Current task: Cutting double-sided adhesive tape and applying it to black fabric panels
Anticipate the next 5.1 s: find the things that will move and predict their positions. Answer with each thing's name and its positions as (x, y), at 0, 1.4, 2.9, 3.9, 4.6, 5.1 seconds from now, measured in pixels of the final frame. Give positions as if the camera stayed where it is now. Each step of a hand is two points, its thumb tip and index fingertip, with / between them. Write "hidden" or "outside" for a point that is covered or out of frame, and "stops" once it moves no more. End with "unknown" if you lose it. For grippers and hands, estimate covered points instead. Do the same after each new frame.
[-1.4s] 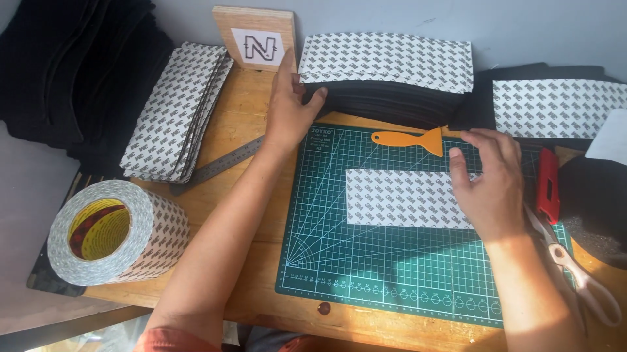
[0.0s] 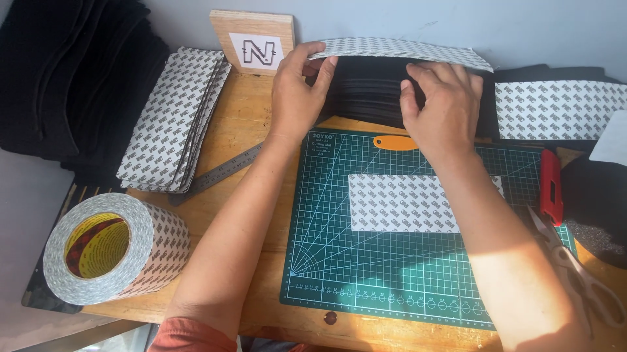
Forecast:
white 3M adhesive tape sheet: (423, 203) (423, 203) (423, 203) (423, 203) (423, 203) (438, 206)
black fabric panel: (377, 72) (483, 196) (404, 280) (409, 276) stops
bunch of tape-backed fabric panels: (397, 49) (396, 84) stops
left hand: (332, 59)/(325, 47) (311, 95)/(287, 58) (368, 344)/(353, 270) (357, 308)/(353, 271) (352, 262)/(336, 223) (376, 223)/(369, 158)
right hand: (406, 81)/(408, 67) (567, 192)/(549, 179) (454, 322)/(469, 271) (448, 301)/(447, 278) (510, 225)/(509, 212) (465, 204)/(487, 156)

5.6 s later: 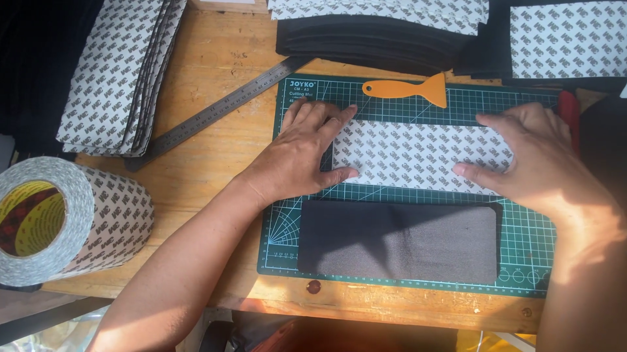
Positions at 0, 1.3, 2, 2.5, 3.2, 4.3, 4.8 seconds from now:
white 3M adhesive tape sheet: (421, 156) (406, 234) (397, 240) (401, 234) (398, 219) (391, 222) (394, 223)
left hand: (356, 175)/(353, 106) (305, 205)/(314, 199) (331, 291)/(344, 186) (317, 277)/(327, 202) (312, 253)/(295, 216) (314, 254)/(301, 220) (318, 256)/(305, 220)
right hand: (462, 172)/(481, 120) (460, 217)/(452, 196) (478, 254)/(497, 166) (470, 290)/(493, 217) (489, 258)/(505, 227) (493, 254)/(493, 228) (488, 259)/(492, 232)

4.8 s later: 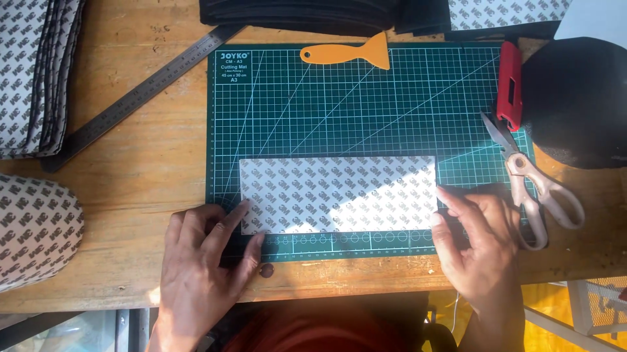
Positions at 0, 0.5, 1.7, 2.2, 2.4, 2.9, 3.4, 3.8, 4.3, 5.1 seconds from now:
white 3M adhesive tape sheet: (338, 195) (339, 194) (338, 193) (307, 199) (320, 207) (330, 196) (331, 194) (330, 189) (338, 165) (433, 17)
black fabric panel: (434, 185) (434, 185) (434, 185) (434, 185) (434, 185) (434, 185) (434, 185) (434, 185) (434, 185) (353, 193)
left hand: (262, 239)/(244, 202) (256, 229)/(242, 198) (243, 230)/(223, 201) (220, 231)/(211, 199) (220, 205)/(208, 203) (260, 189)/(242, 154) (257, 191)/(246, 158) (256, 187)/(242, 156) (244, 153)/(234, 140) (338, 235)/(355, 202)
right hand: (438, 220)/(439, 193) (440, 222)/(438, 193) (445, 214)/(444, 187) (462, 205)/(469, 183) (466, 156)/(468, 156) (423, 163)/(422, 141) (418, 198)/(412, 149) (416, 188)/(418, 145) (433, 156)/(438, 116) (595, 21)/outside

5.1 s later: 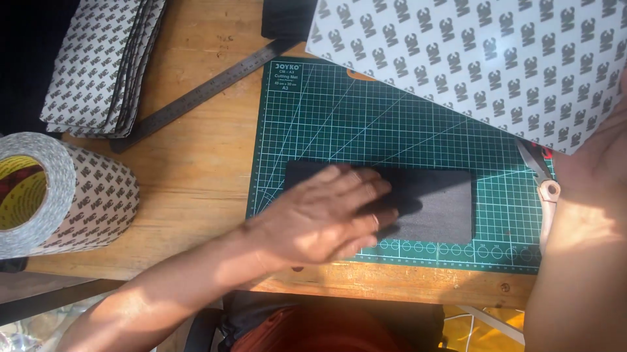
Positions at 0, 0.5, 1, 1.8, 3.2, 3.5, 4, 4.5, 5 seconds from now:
white 3M adhesive tape sheet: (470, 49) (452, 63) (448, 64) (454, 63) (418, 17) (402, 19) (386, 60) (401, 173) (416, 131)
black fabric panel: (382, 203) (378, 151) (373, 126) (390, 130) (317, 106) stops
left hand: (371, 237)/(387, 209) (376, 183)/(393, 160) (382, 162)/(384, 127) (375, 154)/(371, 137) (492, 95)/(486, 3) (492, 94)/(514, 12) (501, 71)/outside (444, 98)/(444, 66) (460, 110)/(453, 51)
right hand: (626, 64)/(595, 39) (598, 77)/(607, 25) (581, 65)/(585, 25) (576, 84)/(583, 53) (514, 76)/(492, 33) (565, 42)/(500, 28) (502, 75)/(498, 38) (465, 61)/(470, 15) (469, 75)/(467, 62)

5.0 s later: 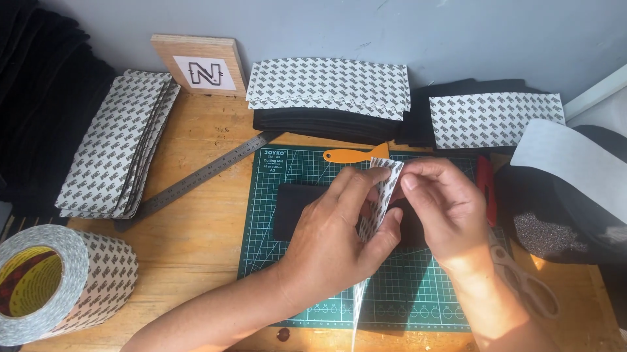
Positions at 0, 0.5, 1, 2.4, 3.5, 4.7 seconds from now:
white 3M adhesive tape sheet: (370, 225) (368, 221) (359, 247) (381, 258) (378, 254) (388, 255)
left hand: (395, 218)/(389, 176) (353, 179)/(354, 166) (367, 185)/(369, 183) (361, 188)/(369, 196) (363, 184)/(363, 197) (367, 195)/(373, 199)
right hand: (407, 183)/(406, 172) (405, 186)/(419, 141) (391, 198)/(401, 163) (376, 202)/(379, 181) (374, 200)/(376, 181) (384, 199)/(384, 180)

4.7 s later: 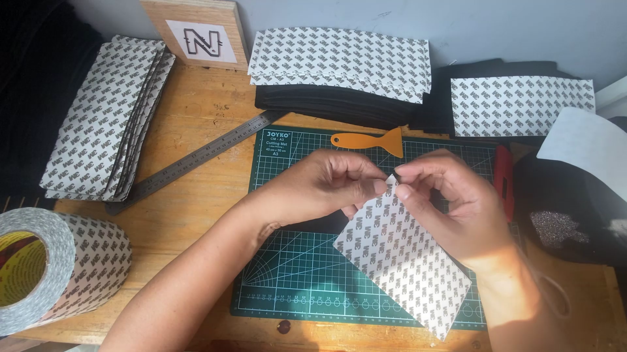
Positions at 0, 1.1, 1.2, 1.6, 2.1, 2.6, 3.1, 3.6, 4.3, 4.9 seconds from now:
white 3M adhesive tape sheet: (404, 256) (407, 254) (407, 254) (411, 256) (413, 259) (414, 257) (401, 270) (362, 276) stops
left hand: (383, 190)/(388, 194) (385, 193)/(392, 195) (385, 194)/(392, 195) (386, 201)/(395, 198) (385, 209)/(395, 201) (383, 202)/(394, 196) (378, 185)/(383, 187) (384, 194)/(388, 190) (387, 197)/(389, 196) (381, 194)/(364, 195)
right hand: (401, 194)/(402, 172) (399, 189)/(398, 173) (399, 189)/(396, 174) (401, 200)/(401, 184) (398, 199)/(397, 194) (398, 198)/(397, 191) (396, 200)/(397, 195) (406, 191)/(393, 202) (408, 190)/(395, 201) (404, 192)/(394, 189)

